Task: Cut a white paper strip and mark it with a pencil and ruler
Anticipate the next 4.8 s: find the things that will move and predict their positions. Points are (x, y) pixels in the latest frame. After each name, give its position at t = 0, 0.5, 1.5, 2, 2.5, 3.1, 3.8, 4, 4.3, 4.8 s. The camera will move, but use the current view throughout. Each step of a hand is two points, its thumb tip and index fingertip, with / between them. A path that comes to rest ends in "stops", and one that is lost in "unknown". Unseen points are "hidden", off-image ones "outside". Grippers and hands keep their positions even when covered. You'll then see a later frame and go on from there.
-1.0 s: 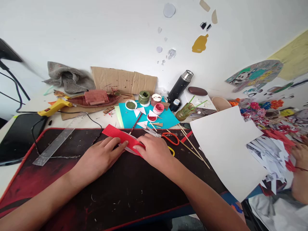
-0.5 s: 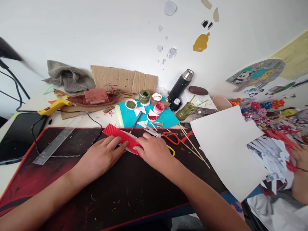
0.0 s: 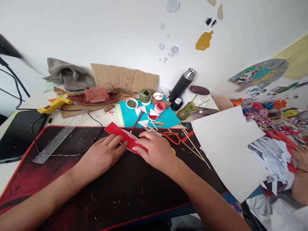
red corrugated paper strip with white back: (127, 139) (127, 138) (127, 141) (126, 144) (127, 144) (126, 139) (124, 141) (131, 134) (148, 126) (143, 129)
red and white paper boat hull: (132, 135) (133, 137) (133, 137) (129, 138) (129, 137) (126, 136) (129, 150) (127, 147) (129, 148) (118, 119)
left hand: (123, 148)/(126, 144) (122, 150)/(130, 145) (130, 146)/(132, 136) (122, 146)/(127, 139) (124, 150)/(127, 146) (131, 153)/(135, 149) (123, 154)/(128, 151) (118, 155)/(126, 153) (119, 157)/(129, 154) (120, 121)/(124, 116)
right hand: (132, 147)/(135, 144) (129, 156)/(135, 148) (134, 149)/(136, 137) (131, 151)/(134, 138) (131, 151)/(135, 140) (131, 151)/(135, 140) (146, 143)/(142, 144) (155, 139)/(153, 140) (167, 136)/(164, 135) (164, 137)/(161, 137)

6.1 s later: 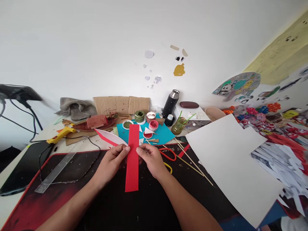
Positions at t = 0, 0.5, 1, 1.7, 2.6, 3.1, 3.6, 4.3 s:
red corrugated paper strip with white back: (133, 157) (135, 160) (138, 168) (134, 174) (139, 174) (137, 185) (135, 191) (141, 188)
left hand: (132, 146)/(129, 158) (135, 151)/(131, 161) (136, 153)/(132, 161) (140, 163)/(138, 169) (142, 159)/(138, 164) (140, 164)/(132, 168) (132, 167)/(125, 172) (134, 186)/(141, 174)
right hand: (135, 148)/(137, 154) (136, 151)/(138, 157) (142, 147)/(143, 154) (143, 146)/(140, 155) (139, 148)/(141, 154) (145, 144)/(144, 150) (141, 149)/(140, 154) (163, 164)/(160, 166)

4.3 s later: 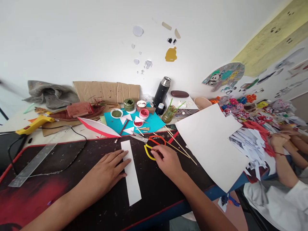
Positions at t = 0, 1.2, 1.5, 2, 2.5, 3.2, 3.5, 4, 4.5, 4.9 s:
red and white paper boat hull: (99, 128) (99, 128) (99, 128) (99, 128) (99, 128) (99, 128) (99, 128) (99, 128) (101, 129) (106, 128)
red pencil: (123, 129) (123, 129) (123, 129) (123, 129) (125, 125) (133, 141) (129, 156) (141, 143) (143, 149) (145, 156)
left hand: (125, 172)/(132, 161) (127, 172)/(132, 160) (127, 172)/(132, 160) (129, 172)/(133, 160) (126, 130)/(123, 128) (139, 142)/(136, 145) (135, 155)/(131, 159) (112, 150)/(116, 147) (104, 139)/(111, 140) (107, 135)/(112, 131)
right hand: (153, 150)/(151, 152) (155, 145)/(153, 138) (154, 147)/(154, 141) (156, 152)/(157, 149) (152, 148)/(151, 149) (142, 153)/(137, 145) (131, 163)/(125, 154) (145, 144)/(138, 145) (145, 149)/(142, 149) (151, 147)/(148, 154)

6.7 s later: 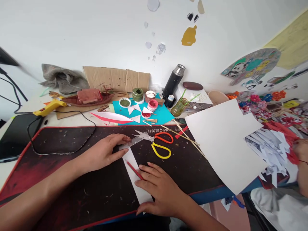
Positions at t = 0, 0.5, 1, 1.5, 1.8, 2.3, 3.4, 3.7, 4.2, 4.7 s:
red corrugated paper strip with white back: (135, 172) (132, 156) (135, 152) (137, 152) (134, 152) stops
red pencil: (136, 173) (148, 152) (161, 142) (161, 141) (154, 140) (151, 142) (145, 141) stops
clear plastic ruler: (126, 145) (117, 146) (120, 159) (134, 153) (137, 154) (130, 154) (131, 151) stops
scissors with orange and yellow handles: (153, 139) (153, 139) (154, 131) stops
left hand: (128, 149)/(131, 143) (110, 155)/(114, 146) (117, 161)/(125, 153) (127, 156)/(135, 149) (129, 160)/(137, 152) (121, 180)/(132, 168) (112, 167)/(119, 152) (109, 166)/(116, 151) (108, 172)/(116, 162) (109, 173)/(119, 159)
right hand: (132, 215)/(134, 184) (153, 165)/(146, 162) (162, 150)/(157, 150) (157, 150)/(156, 142) (151, 149)/(149, 143) (151, 148)/(148, 147) (146, 151)/(141, 148) stops

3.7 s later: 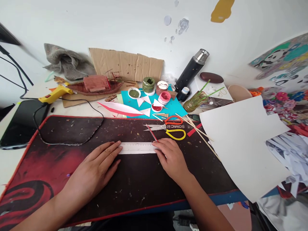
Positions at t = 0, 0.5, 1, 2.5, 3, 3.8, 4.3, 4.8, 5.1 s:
red pencil: (155, 137) (156, 137) (156, 137) (156, 137) (163, 138) (148, 135) (153, 140) (155, 139) (153, 138)
left hand: (118, 161)/(125, 146) (117, 167)/(125, 157) (118, 168)/(128, 154) (119, 166)/(128, 153) stops
right hand: (157, 148)/(150, 145) (157, 148)/(151, 145) (157, 148)/(151, 145) (157, 147)/(151, 144) (160, 148)/(157, 140) (143, 158)/(144, 138) (157, 131)/(148, 140) (144, 134)/(144, 139) (141, 133)/(140, 144)

